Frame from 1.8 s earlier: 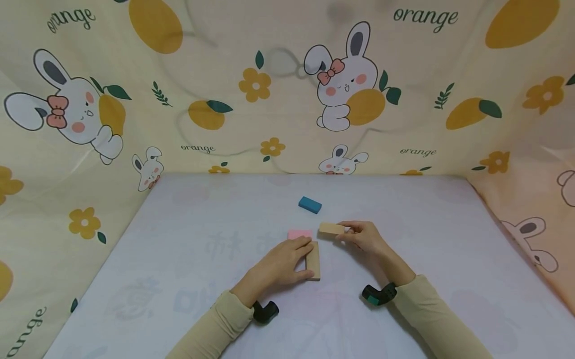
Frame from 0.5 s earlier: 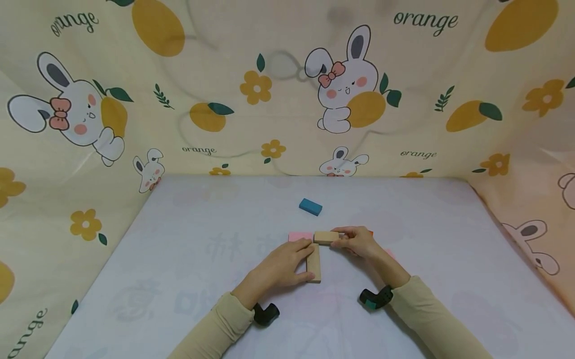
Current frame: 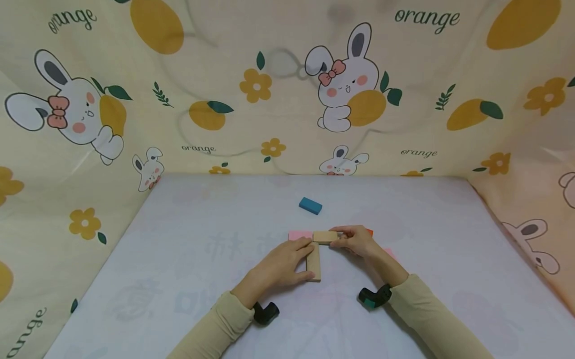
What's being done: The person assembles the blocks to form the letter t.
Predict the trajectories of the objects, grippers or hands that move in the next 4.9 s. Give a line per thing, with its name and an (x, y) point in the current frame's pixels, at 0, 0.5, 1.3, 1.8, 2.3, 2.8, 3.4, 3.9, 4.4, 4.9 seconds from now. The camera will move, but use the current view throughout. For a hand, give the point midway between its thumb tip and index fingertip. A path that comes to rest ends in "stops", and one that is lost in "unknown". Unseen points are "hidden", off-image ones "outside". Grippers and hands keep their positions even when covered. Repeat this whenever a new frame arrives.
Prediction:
right hand: (338, 237) (337, 237) (337, 235) (337, 224) (333, 217) (329, 212) (326, 207) (326, 208) (326, 210) (322, 217)

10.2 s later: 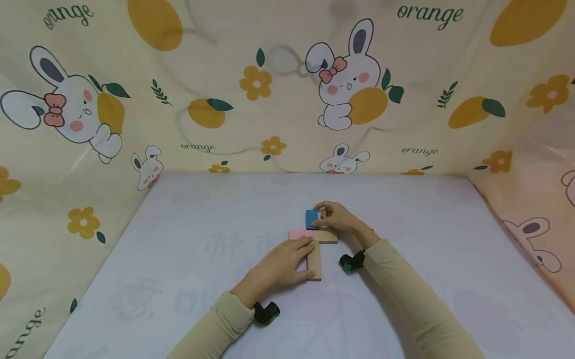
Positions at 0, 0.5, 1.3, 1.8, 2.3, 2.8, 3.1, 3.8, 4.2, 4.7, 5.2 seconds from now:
right hand: (321, 217) (321, 219) (326, 217) (341, 220) (354, 224) (365, 228) (369, 231) (376, 231) stops

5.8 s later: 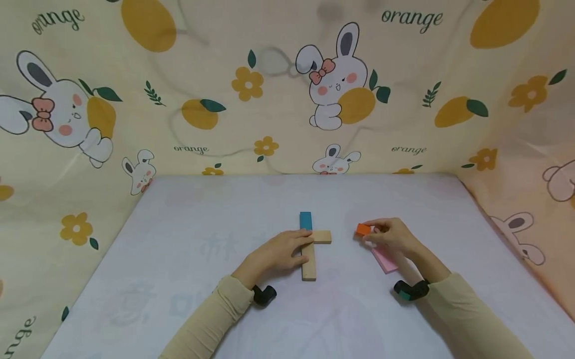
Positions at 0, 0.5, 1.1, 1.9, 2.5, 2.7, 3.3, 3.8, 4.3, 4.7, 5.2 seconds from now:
orange square block: (363, 230) (365, 230) (361, 234) (353, 242) (347, 249) (346, 251) (340, 257) (334, 263) (328, 269) (327, 273) (324, 280)
right hand: (371, 231) (373, 232) (370, 235) (362, 244) (356, 251) (354, 253) (348, 259) (342, 265) (337, 271) (336, 276) (333, 282)

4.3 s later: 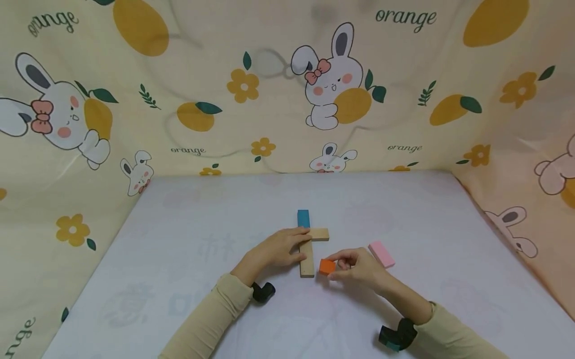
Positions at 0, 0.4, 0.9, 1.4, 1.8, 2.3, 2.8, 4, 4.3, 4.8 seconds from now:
orange square block: (327, 267) (326, 271) (323, 278) (322, 283) (320, 283) (320, 284) (320, 284) (315, 286) stops
right hand: (335, 269) (335, 274) (332, 280) (330, 285) (328, 285) (327, 286) (327, 285) (322, 288) (323, 287) (329, 278)

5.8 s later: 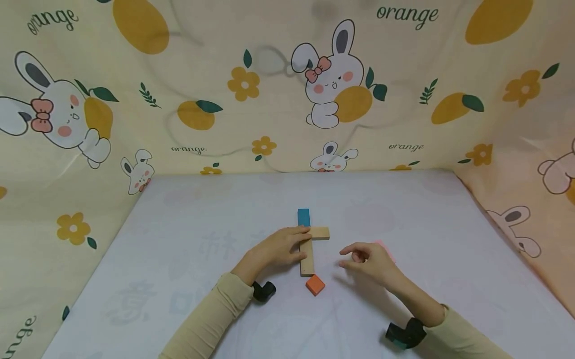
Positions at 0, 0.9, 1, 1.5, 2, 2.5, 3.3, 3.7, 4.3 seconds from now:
right hand: (348, 259) (366, 249) (368, 248) (378, 246) (385, 246) (391, 249) (391, 256) stops

